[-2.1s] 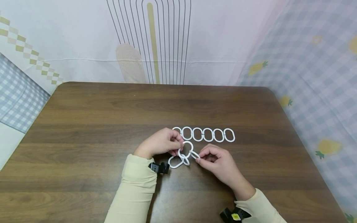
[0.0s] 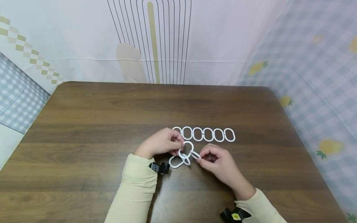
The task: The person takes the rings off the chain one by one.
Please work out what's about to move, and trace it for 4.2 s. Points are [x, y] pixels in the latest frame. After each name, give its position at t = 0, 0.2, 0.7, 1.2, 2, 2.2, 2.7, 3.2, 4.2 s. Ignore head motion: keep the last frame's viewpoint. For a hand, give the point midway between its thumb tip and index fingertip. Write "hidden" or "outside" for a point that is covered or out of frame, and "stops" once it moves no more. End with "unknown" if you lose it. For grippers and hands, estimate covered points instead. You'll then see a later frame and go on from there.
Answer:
white plastic C-ring: [196, 155] [196, 156] [196, 155] [197, 155] [201, 153] [201, 152] [205, 151] [207, 149] [212, 145]
right hand: [199, 159] [199, 159] [199, 158] [201, 157] [205, 152] [205, 152] [208, 148] [211, 146] [216, 142]

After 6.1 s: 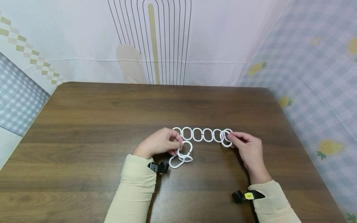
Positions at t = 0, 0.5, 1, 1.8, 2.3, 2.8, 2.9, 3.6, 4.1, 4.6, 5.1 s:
white plastic C-ring: [226, 139] [230, 138] [233, 136] [239, 134] stops
right hand: [230, 134] [234, 133] [237, 132] [242, 130] [244, 129] [244, 130] [244, 129] [242, 130] [223, 137] [201, 153] [194, 157]

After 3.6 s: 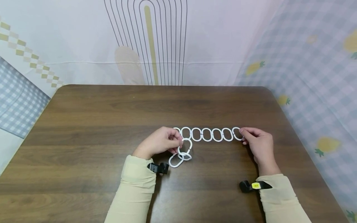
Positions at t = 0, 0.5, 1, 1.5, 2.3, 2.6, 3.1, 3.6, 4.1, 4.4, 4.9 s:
white plastic ring chain: [182, 154] [182, 153] [183, 153] [185, 152] [189, 151] [189, 150] [188, 151] [189, 151] [192, 155] [190, 154] [189, 156]
left hand: [183, 144] [183, 144] [184, 143] [185, 143] [189, 143] [189, 143] [188, 146] stops
right hand: [240, 129] [222, 136] [200, 152] [194, 157] [196, 156] [196, 156] [196, 156] [197, 155] [198, 156] [197, 152] [193, 162]

